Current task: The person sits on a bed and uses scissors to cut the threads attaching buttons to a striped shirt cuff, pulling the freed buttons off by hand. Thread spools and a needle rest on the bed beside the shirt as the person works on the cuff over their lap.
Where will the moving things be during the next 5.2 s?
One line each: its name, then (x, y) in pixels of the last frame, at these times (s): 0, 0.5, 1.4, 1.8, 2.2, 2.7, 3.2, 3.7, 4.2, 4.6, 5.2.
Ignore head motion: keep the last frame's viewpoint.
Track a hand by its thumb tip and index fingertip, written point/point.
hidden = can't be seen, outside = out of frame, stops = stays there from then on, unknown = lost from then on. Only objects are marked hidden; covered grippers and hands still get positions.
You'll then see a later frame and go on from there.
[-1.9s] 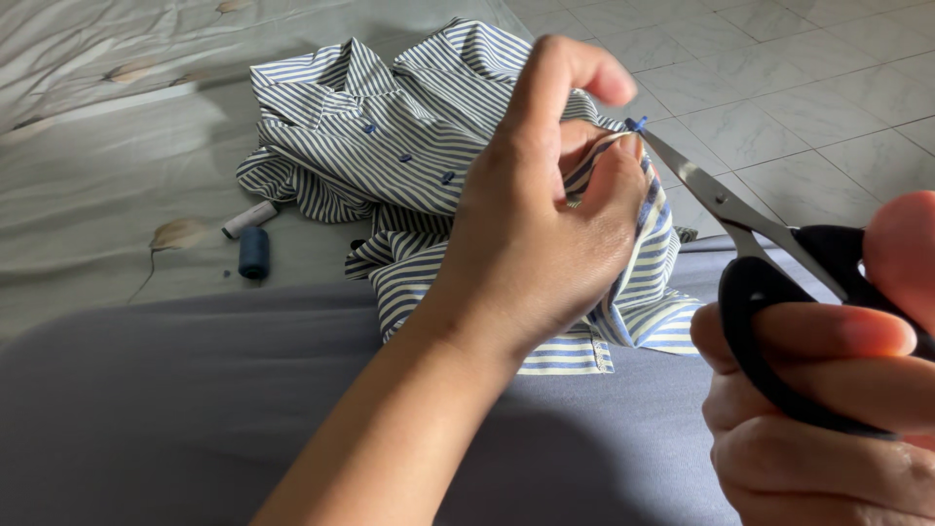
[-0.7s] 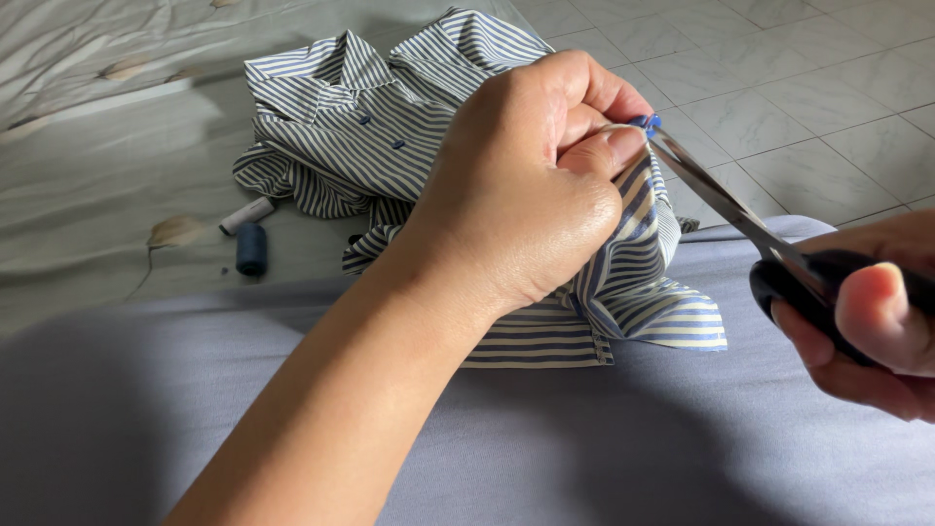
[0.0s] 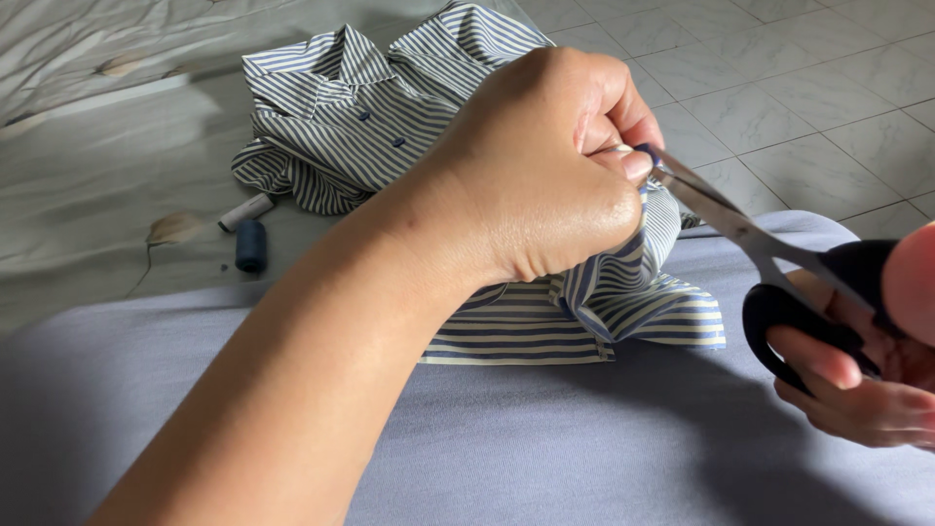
black-handled scissors: (771, 253) (771, 228) (734, 219) (715, 217) (714, 218) (698, 222) (706, 227) (700, 227) (689, 235) (688, 223) (683, 224)
small blue button: (649, 155) (652, 137) (660, 96) (654, 97) (645, 94) (631, 110) (630, 114) (626, 113) (623, 130) (617, 117) (629, 124)
left hand: (639, 173)/(645, 169) (647, 156)/(659, 108) (651, 112)/(627, 106) (632, 111)/(623, 105) (628, 111)/(619, 75) (609, 121)/(620, 92) (605, 132)/(631, 113) (598, 138)/(603, 76) (604, 155)/(601, 129) (614, 144)/(600, 112) (614, 136)/(609, 131)
right hand: (856, 252)/(846, 384) (842, 270)/(851, 367) (899, 213)/(765, 355) (871, 224)/(734, 353) (859, 241)/(724, 352) (811, 243)/(708, 339) (846, 234)/(736, 354) (836, 231)/(730, 360) (801, 266)/(705, 357) (829, 217)/(713, 355) (812, 231)/(692, 359)

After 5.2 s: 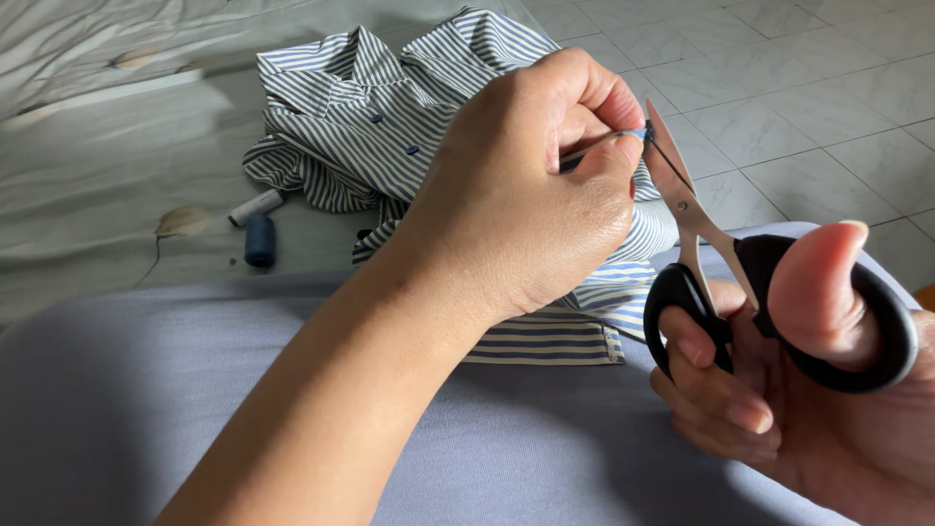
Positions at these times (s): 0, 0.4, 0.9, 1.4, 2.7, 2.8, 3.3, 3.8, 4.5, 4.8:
black-handled scissors: (697, 234) (682, 240) (672, 242) (683, 235) (663, 244) (671, 242) (653, 248) (653, 239) (645, 242) (640, 252)
small blue button: (647, 133) (642, 141) (638, 141) (635, 142) (622, 144) stops
left hand: (632, 144)/(627, 139) (626, 149)/(629, 140) (624, 158)/(616, 138) (613, 154)/(610, 143) (616, 144)/(603, 133) (607, 146)/(593, 137) (606, 147)/(601, 132) (613, 136)/(598, 124) (600, 147)/(607, 180) (601, 164)/(606, 183)
right hand: (827, 246)/(700, 369) (779, 257)/(678, 343) (778, 251)/(665, 364) (819, 235)/(690, 360) (758, 246)/(661, 354) (793, 234)/(669, 363) (737, 271)/(650, 357) (747, 269)/(654, 355) (744, 264)/(642, 356) (674, 299)/(627, 349)

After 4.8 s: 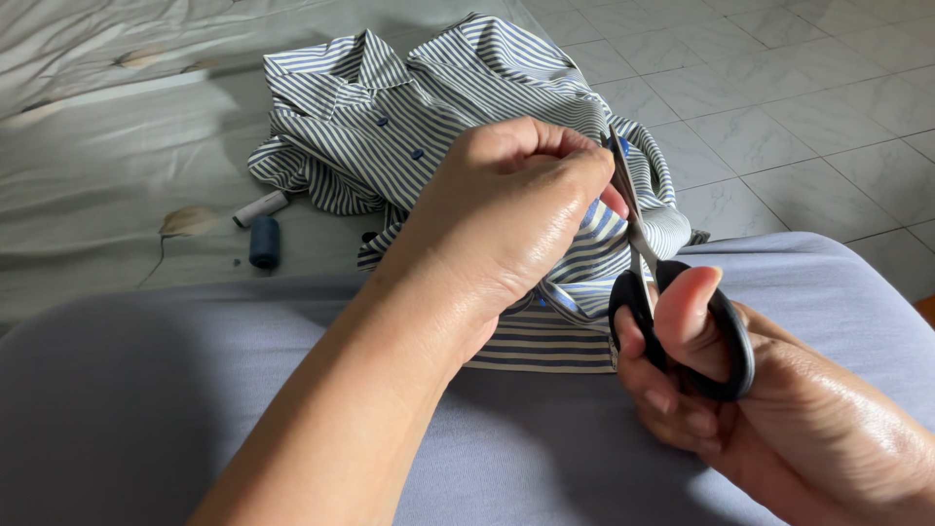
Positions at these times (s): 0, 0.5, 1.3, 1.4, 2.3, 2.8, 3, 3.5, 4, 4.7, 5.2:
black-handled scissors: (643, 254) (649, 245) (639, 250) (636, 251) (652, 243) (650, 241) (646, 243) (623, 266) (630, 257) (804, 336) (762, 400)
left hand: (605, 167)/(610, 186) (598, 161)/(603, 191) (599, 160)/(608, 189) (602, 158)/(609, 188) (602, 170)/(604, 203) (603, 165)/(612, 204) (601, 170)/(599, 208) (587, 196)/(578, 234) (565, 197)/(563, 221) (529, 199)/(535, 176) (534, 186)/(532, 191)
right hand: (676, 300)/(629, 349) (739, 256)/(645, 356) (698, 316)/(684, 362) (647, 332)/(661, 346) (742, 273)/(652, 356) (733, 293)/(654, 353) (731, 292)/(653, 356) (709, 290)/(632, 370) (712, 287)/(640, 367) (785, 428)/(797, 395) (831, 438)/(823, 400)

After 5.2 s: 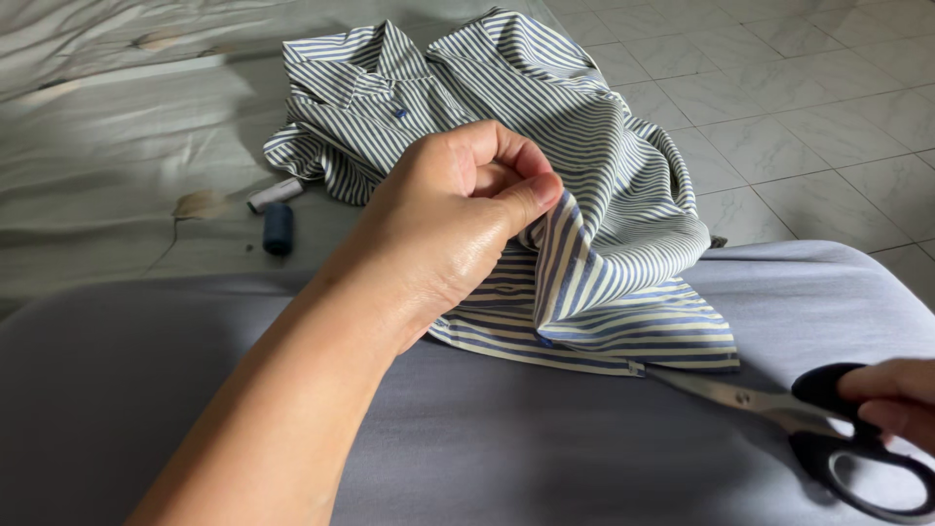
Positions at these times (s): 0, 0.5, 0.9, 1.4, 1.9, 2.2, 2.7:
black-handled scissors: (774, 408) (793, 416) (797, 449) stops
left hand: (554, 184)/(551, 189) (540, 186)/(573, 151) (641, 116)/(642, 114) (609, 107)/(590, 98) (646, 151)/(602, 221) (645, 152)/(581, 223) (674, 152)/(678, 163)
right hand: (845, 448)/(838, 410) (710, 406)/(714, 330) (640, 243)/(662, 177) (705, 190)/(743, 174) (698, 211)/(735, 193) (687, 209)/(714, 199) (700, 175)/(703, 149)

